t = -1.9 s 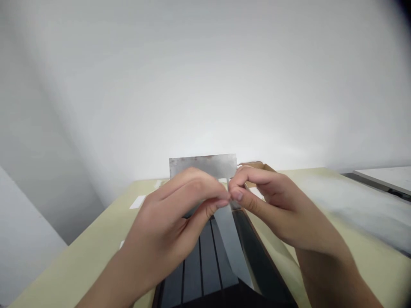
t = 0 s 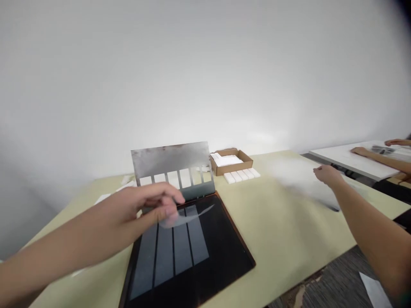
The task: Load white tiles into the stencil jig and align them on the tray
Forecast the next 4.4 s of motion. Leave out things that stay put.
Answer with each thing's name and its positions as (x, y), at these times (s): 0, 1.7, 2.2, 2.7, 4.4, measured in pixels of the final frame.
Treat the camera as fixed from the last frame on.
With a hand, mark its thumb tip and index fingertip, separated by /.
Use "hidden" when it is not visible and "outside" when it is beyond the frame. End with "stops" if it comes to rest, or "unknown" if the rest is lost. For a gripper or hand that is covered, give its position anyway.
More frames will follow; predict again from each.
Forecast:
translucent film strip: hidden (214, 235) (214, 233) (212, 233) (210, 228)
white tile: hidden (98, 249) (90, 254) (80, 271) outside
right hand: (306, 163)/(309, 160) (216, 229)/(208, 215) (216, 229)/(208, 216) (211, 219)/(205, 205) (216, 306)/(202, 271)

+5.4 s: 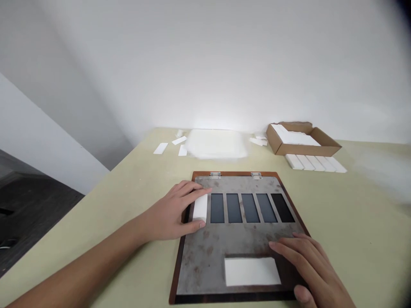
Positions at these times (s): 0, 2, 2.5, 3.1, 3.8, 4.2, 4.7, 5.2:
small stack of white tiles: hidden (294, 96) (219, 173) (225, 179) (220, 202) (219, 206) (234, 205) (244, 200)
left hand: (203, 221)/(213, 190) (181, 191)/(182, 176) (185, 190)/(185, 173) (190, 194)/(188, 171) (191, 197)/(191, 173) (191, 199)/(192, 175) stops
right hand: (293, 297)/(271, 247) (292, 99)/(294, 100) (217, 166)/(221, 163) (232, 196)/(210, 164) (224, 221)/(201, 184) (224, 227)/(201, 190) (240, 224)/(218, 190) (250, 221)/(228, 185)

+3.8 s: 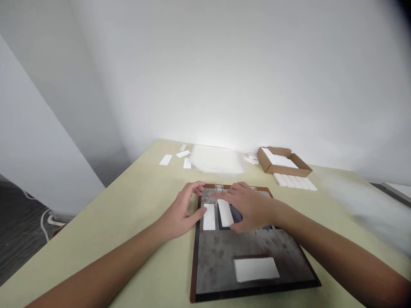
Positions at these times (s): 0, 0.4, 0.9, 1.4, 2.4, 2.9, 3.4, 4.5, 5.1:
small stack of white tiles: (225, 212) (224, 216) (236, 215) (246, 210) (265, 214) (266, 210) (218, 211) (171, 189) (171, 189)
left hand: (204, 206)/(204, 184) (205, 207)/(206, 186) (206, 208)/(208, 188) (205, 208)/(207, 188) (205, 206)/(206, 186) (206, 204)/(205, 186) (220, 205)/(207, 183) (185, 203)/(191, 182) (214, 223)/(225, 203)
right hand: (233, 227)/(212, 195) (232, 233)/(212, 200) (244, 231)/(225, 201) (253, 227)/(233, 196) (275, 230)/(253, 200) (274, 227)/(256, 194) (229, 225)/(210, 190) (278, 230)/(264, 197) (275, 229)/(264, 197)

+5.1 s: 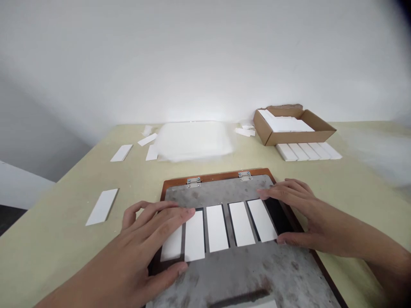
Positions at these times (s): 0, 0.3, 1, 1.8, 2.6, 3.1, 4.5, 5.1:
left hand: (177, 249)/(191, 215) (179, 245)/(192, 212) (180, 244)/(195, 214) (208, 243)/(220, 212) (209, 243)/(218, 212) (208, 239)/(217, 215) (185, 256)/(200, 238) (163, 242)/(177, 230)
right hand: (278, 238)/(259, 191) (277, 238)/(258, 195) (276, 239)/(256, 197) (253, 247)/(240, 199) (253, 242)/(240, 201) (251, 244)/(240, 203) (274, 223)/(263, 227) (274, 226)/(259, 225)

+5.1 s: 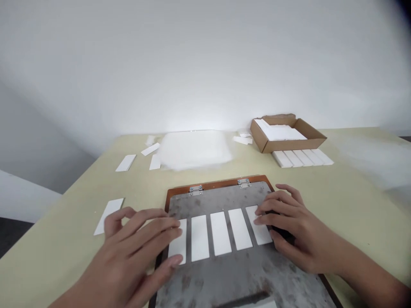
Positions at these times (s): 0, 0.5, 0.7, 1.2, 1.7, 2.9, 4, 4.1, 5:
hinged metal stencil plate: (231, 252) (231, 252) (231, 252) (231, 252) (234, 230) (207, 145) (195, 148) stops
translucent film strip: hidden hidden hidden hidden (179, 258) (179, 258) (184, 237) stops
left hand: (171, 248)/(183, 237) (175, 253)/(186, 247) outside/(219, 301) outside outside/(219, 272) (157, 292)/(172, 253) outside/(179, 286) outside/(177, 280) outside/(172, 262)
right hand: (273, 230)/(258, 229) (262, 264)/(246, 233) outside/(234, 291) outside (283, 268)/(289, 278) (206, 120)/(213, 92) (171, 271)/(164, 226) (171, 266)/(166, 225) (174, 256)/(169, 226)

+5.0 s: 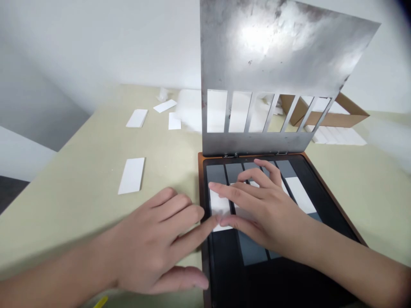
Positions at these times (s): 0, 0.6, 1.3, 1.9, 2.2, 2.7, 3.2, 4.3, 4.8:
translucent film strip: (220, 199) (220, 199) (220, 199) (220, 200) (219, 199) (219, 207) stops
left hand: (206, 281)/(221, 222) (215, 276)/(229, 231) (205, 278)/(220, 240) (213, 259)/(227, 232) (213, 258)/(228, 233) (202, 239)/(225, 229) (201, 236)/(222, 230) (212, 245)/(226, 235) (213, 235)/(228, 235)
right hand: (223, 217)/(213, 187) (235, 207)/(214, 190) (225, 212)/(213, 190) (229, 205)/(210, 188) (212, 195)/(213, 172) (222, 199)/(221, 203) (231, 201)/(222, 205) (289, 205)/(269, 207) (264, 192)/(257, 192)

